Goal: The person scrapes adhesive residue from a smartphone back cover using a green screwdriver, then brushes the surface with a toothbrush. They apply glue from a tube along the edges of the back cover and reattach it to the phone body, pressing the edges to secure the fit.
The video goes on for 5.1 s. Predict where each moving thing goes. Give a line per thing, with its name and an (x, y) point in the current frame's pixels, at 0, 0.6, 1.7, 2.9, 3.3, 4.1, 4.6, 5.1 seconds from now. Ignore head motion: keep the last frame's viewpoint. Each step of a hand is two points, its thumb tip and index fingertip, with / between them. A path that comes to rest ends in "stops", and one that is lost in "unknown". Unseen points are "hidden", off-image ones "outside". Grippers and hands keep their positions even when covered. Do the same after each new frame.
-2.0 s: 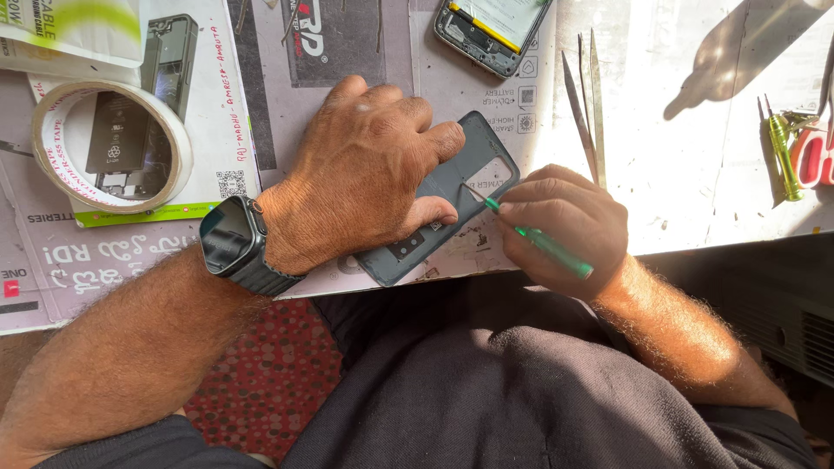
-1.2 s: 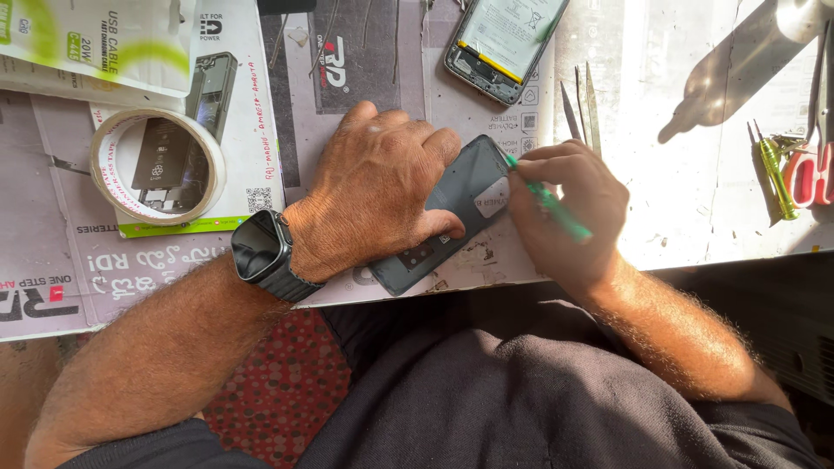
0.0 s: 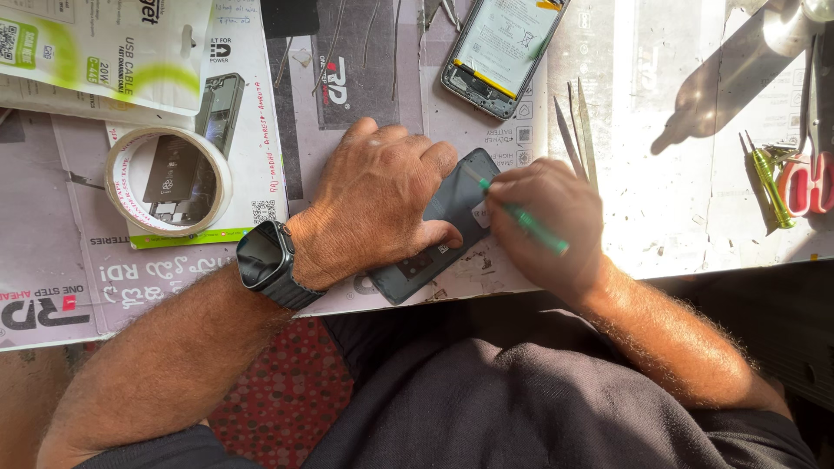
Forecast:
green screwdriver: (519, 214) (530, 196) (556, 210) (561, 206) (560, 215) stops
left hand: (458, 250)/(435, 177) (457, 247)/(441, 178) (452, 244)/(454, 170) (461, 255)/(450, 190) stops
right hand: (491, 198)/(487, 195) (495, 174)/(511, 173) (518, 194)/(536, 193) (529, 193)/(545, 189) (524, 201)/(542, 197) stops

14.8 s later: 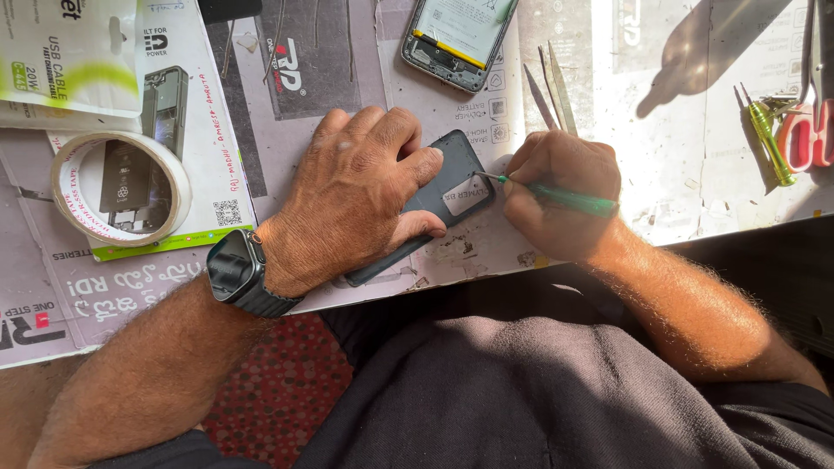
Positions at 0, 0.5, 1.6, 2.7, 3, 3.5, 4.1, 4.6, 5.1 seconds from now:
dark phone back cover: (416, 207) (415, 206) (381, 334) (483, 200) (506, 210) (474, 214) stops
green screwdriver: (546, 191) (560, 176) (698, 219) (676, 66) stops
left hand: (442, 243)/(428, 172) (439, 241)/(429, 166) (589, 215)/(491, 236) (426, 234)/(431, 148) (431, 238)/(444, 161) (420, 241)/(424, 162) (419, 245)/(421, 163) stops
right hand: (510, 184)/(525, 177) (519, 165)/(539, 165) (686, 213)/(721, 227) outside (803, 189)/(825, 177) outside outside outside outside

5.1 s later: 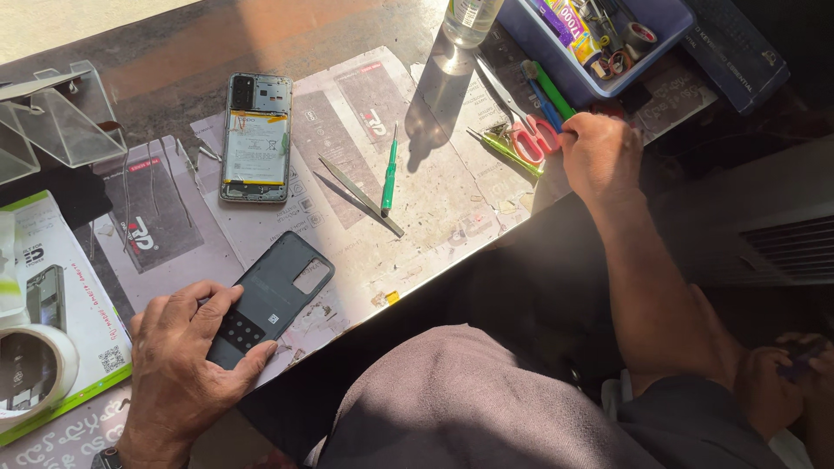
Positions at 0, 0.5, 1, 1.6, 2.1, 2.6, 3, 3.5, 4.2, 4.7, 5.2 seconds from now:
dark phone back cover: (267, 302) (256, 317) (232, 328) (235, 329) (237, 333) (248, 327) (259, 331) (226, 284) (221, 303) (292, 350) (255, 286)
green screwdriver: (390, 172) (390, 172) (390, 172) (390, 172) (390, 172) (390, 172) (425, 165) (472, 155) (450, 141) stops
blue toothbrush: (547, 107) (567, 79) (317, 318) (314, 265) (306, 304) (350, 268) (366, 177) (465, 144) (535, 187) (385, 243) (280, 316)
metal tweezers: (361, 198) (361, 198) (361, 198) (361, 198) (361, 198) (361, 198) (353, 196) (482, 191) (471, 170) stops
left hand: (271, 351)/(236, 293) (270, 362)/(241, 305) (273, 361)/(244, 320) (276, 363)/(250, 320) (275, 364)/(250, 320) (276, 360)/(216, 298) (266, 345)/(228, 333) (216, 317)/(190, 324) (183, 349)/(178, 345) (288, 373)/(286, 359) (265, 351)/(223, 322)
right hand: (559, 139)/(566, 132) (594, 106)/(592, 102) (371, 318)/(336, 314) (351, 287)/(327, 272) (351, 305)/(320, 296) (397, 283)/(374, 268) (364, 211)/(389, 178) (476, 160)/(476, 144) (524, 163)/(510, 172) (418, 264)/(394, 237) (341, 309)/(295, 303)

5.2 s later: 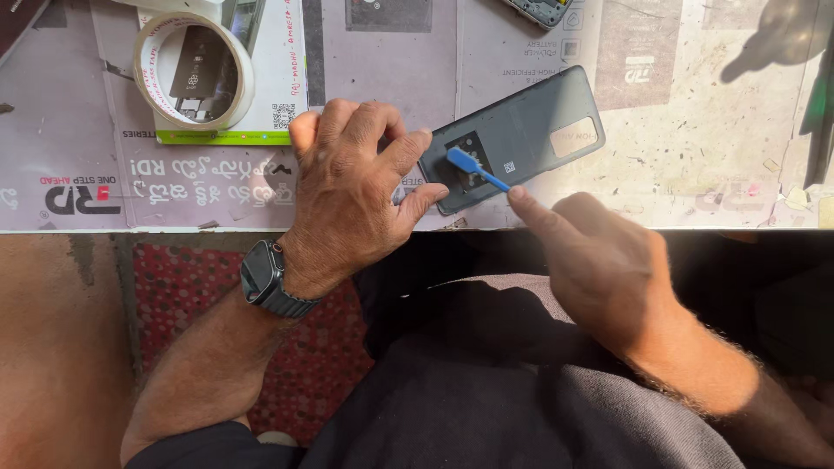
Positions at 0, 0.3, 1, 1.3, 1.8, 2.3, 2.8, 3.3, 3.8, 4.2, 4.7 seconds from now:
dark phone back cover: (511, 141) (503, 142) (505, 167) (508, 171) (522, 175) (521, 175) (523, 176) (520, 172) (516, 159) (513, 162) (511, 168)
blue toothbrush: (506, 188) (473, 182) (523, 149) (481, 205) (534, 178) (685, 151) (614, 180) (605, 195) (540, 231) (490, 256) (505, 245)
left hand: (446, 199)/(428, 145) (442, 202)/(417, 151) (439, 205)/(395, 144) (437, 204)/(395, 137) (439, 205)/(450, 150) (445, 209)/(455, 157) (448, 209)/(458, 157) (447, 204)/(459, 150) (444, 202)/(435, 161) (442, 204)/(433, 163) (430, 183)/(427, 169)
right hand: (561, 217)/(524, 181) (538, 196)/(500, 157) (549, 204)/(516, 176) (526, 230)/(485, 195) (568, 211)/(546, 163) (657, 211)/(644, 180) (634, 230)/(617, 191) (641, 239)/(635, 210) (580, 269)/(557, 233) (552, 283)/(522, 251) (537, 288)/(510, 257)

